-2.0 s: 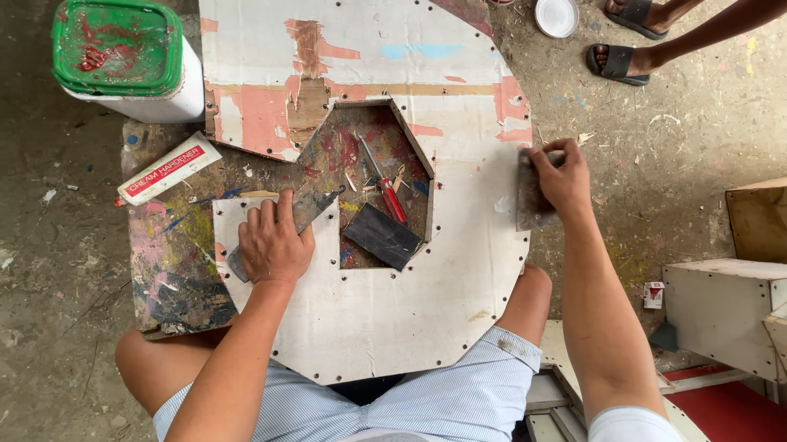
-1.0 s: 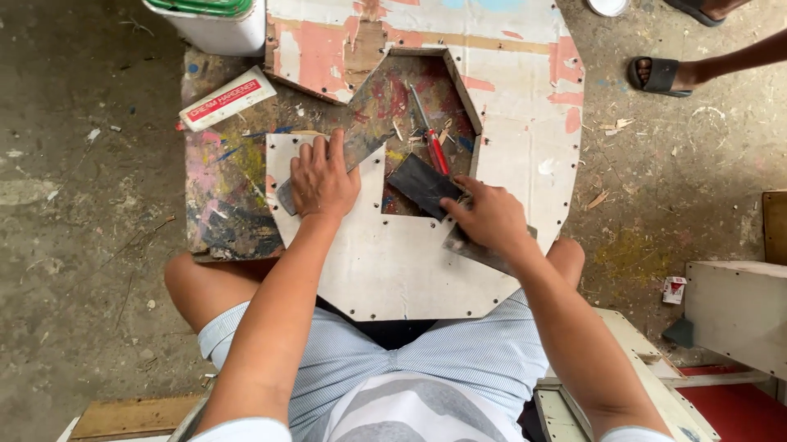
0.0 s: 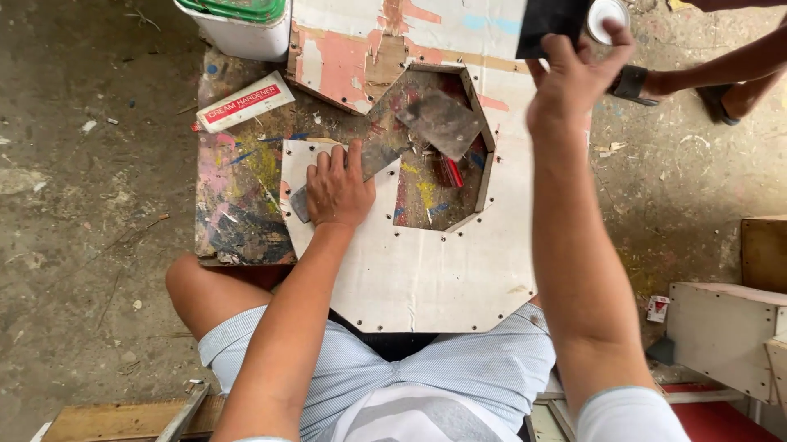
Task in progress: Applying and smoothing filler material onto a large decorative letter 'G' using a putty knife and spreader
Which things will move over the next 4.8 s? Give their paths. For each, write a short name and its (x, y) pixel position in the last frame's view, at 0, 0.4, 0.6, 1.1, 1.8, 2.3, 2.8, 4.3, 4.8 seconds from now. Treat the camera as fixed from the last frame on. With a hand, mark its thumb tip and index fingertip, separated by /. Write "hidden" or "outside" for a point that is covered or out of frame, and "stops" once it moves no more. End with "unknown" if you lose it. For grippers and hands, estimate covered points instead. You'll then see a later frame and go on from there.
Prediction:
black rectangular spreader: (551, 27) (559, 120) (519, 151) (498, 192) (434, 232) (414, 267) (400, 251) (461, 222) (435, 224)
right hand: (545, 48)/(592, 32) (557, 143)/(559, 107) (523, 158)/(499, 148) (492, 208)/(481, 198) (436, 240)/(428, 237) (415, 283)/(403, 244) (390, 274)/(391, 236) (467, 228)/(460, 214) (443, 239)/(437, 211)

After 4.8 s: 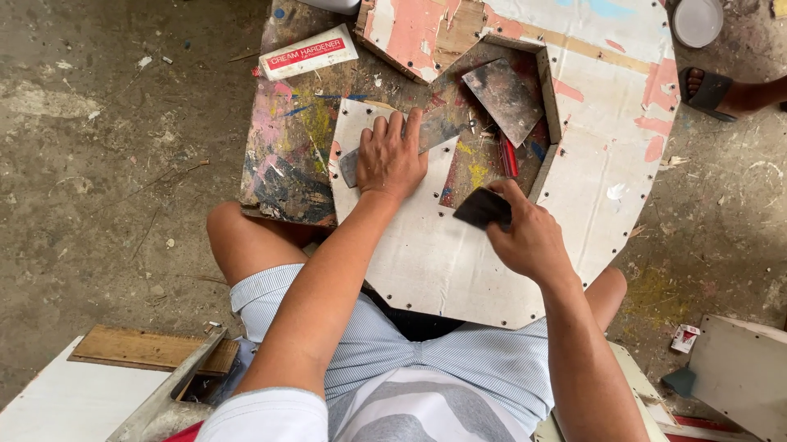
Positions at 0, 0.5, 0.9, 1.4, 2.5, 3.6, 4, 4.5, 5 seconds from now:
black rectangular spreader: (483, 209) (470, 208) (470, 207) (461, 198) (455, 211) (523, 216) stops
long grey putty knife blade: (396, 150) (396, 149) (394, 150) (394, 151) (395, 151) (395, 236) (404, 238) (395, 227) (414, 248)
left hand: (421, 144)/(417, 110) (425, 145)/(418, 109) (423, 144)/(418, 110) (425, 145)/(418, 111) (423, 143)/(418, 110) (427, 256)/(431, 224) (438, 247)/(438, 224) (435, 230)/(434, 208) (444, 241)/(448, 230)
right hand: (489, 226)/(488, 195) (446, 217)/(477, 185) (443, 211)/(477, 185) (435, 206)/(469, 181) (432, 213)/(462, 191) (512, 211)/(533, 198) stops

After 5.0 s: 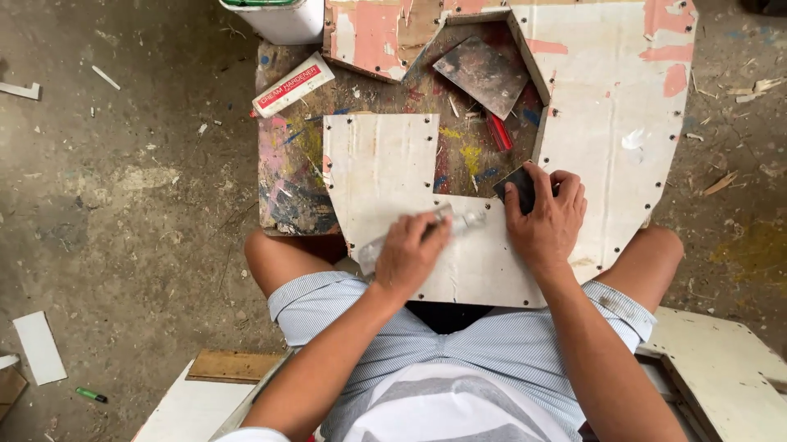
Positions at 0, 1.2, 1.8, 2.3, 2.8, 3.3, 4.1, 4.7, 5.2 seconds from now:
black rectangular spreader: (521, 189) (520, 190) (520, 189) (521, 184) (524, 187) (521, 190) (512, 204) (509, 211) (566, 231)
long grey putty knife blade: (416, 239) (374, 204) (406, 218) (392, 209) (382, 196) (353, 163) stops
left hand: (445, 228)/(446, 216) (372, 165)/(369, 171) (422, 189)/(403, 189) (411, 184)/(393, 183) (408, 187)/(389, 183) (394, 149)/(374, 132) stops
right hand: (508, 184)/(529, 167) (509, 184)/(528, 166) (509, 185)/(528, 169) (508, 184)/(528, 167) (508, 184)/(528, 168) (499, 188)/(527, 160) (483, 201)/(515, 178) (480, 207)/(508, 184) (526, 238)/(573, 203)

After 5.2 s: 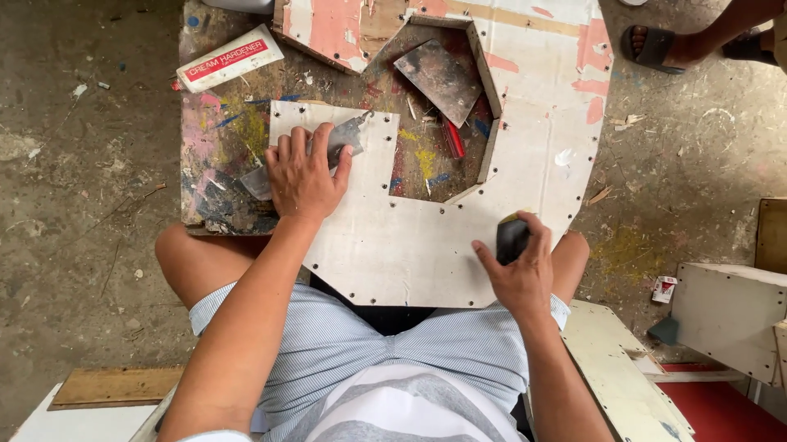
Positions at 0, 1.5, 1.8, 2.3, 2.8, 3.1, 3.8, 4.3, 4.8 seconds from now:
black rectangular spreader: (514, 239) (475, 224) (474, 228) (523, 160) (440, 156) (399, 129) (402, 120) (519, 150) (521, 148)
long grey putty knife blade: (303, 158) (303, 159) (303, 159) (303, 159) (295, 158) (297, 157) (301, 156) (303, 155) (332, 136)
left hand: (348, 149)/(328, 128) (348, 148)/(329, 128) (346, 147)/(328, 128) (346, 147)/(327, 128) (342, 143)/(311, 113) (343, 145)/(316, 117) (340, 145)/(318, 118) (338, 144)/(324, 114) (370, 137)/(367, 109)
right hand: (478, 244)/(521, 214) (454, 232)/(458, 210) (457, 232)/(460, 208) (501, 172)/(504, 150) (421, 177)/(420, 149) (381, 151)/(379, 129) (384, 138)/(386, 115) (498, 152)/(509, 134) (501, 155)/(513, 135)

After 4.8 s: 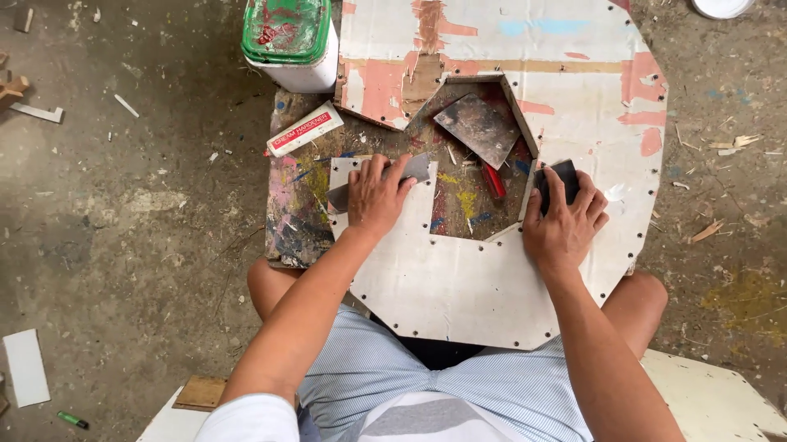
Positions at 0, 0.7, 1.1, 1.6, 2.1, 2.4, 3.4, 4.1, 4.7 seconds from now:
long grey putty knife blade: (379, 183) (401, 213) (393, 200) (365, 203) (382, 204) (387, 204) (318, 196) (328, 196) (331, 190)
left hand: (412, 182)/(408, 158) (415, 206)/(430, 196) (415, 187)/(421, 178) (390, 178)/(390, 188) (421, 184)/(420, 188) (422, 183)/(417, 179) (345, 166)/(320, 141) (354, 172)/(340, 137) (350, 165)/(329, 134)

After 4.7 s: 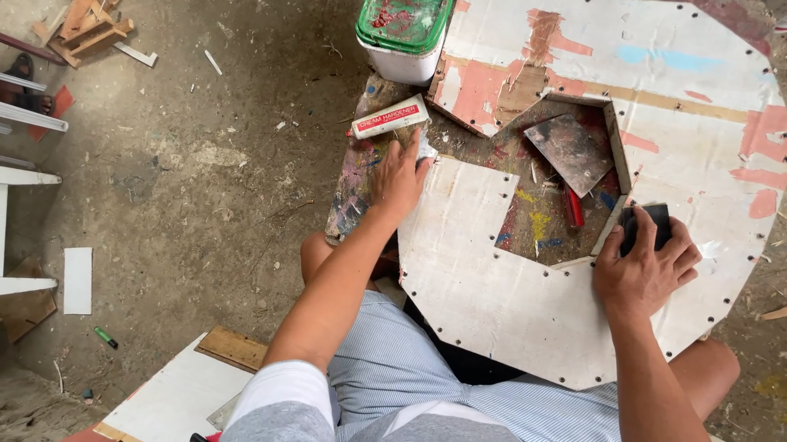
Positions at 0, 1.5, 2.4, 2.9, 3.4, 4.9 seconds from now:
long grey putty knife blade: (403, 182) (413, 189) (412, 196) (385, 189) (382, 178) (410, 187)
left hand: (429, 161)/(415, 126) (418, 166)/(411, 128) (434, 190)/(440, 169) (412, 153)/(410, 152) (404, 130)/(409, 148) (426, 150)/(426, 151)

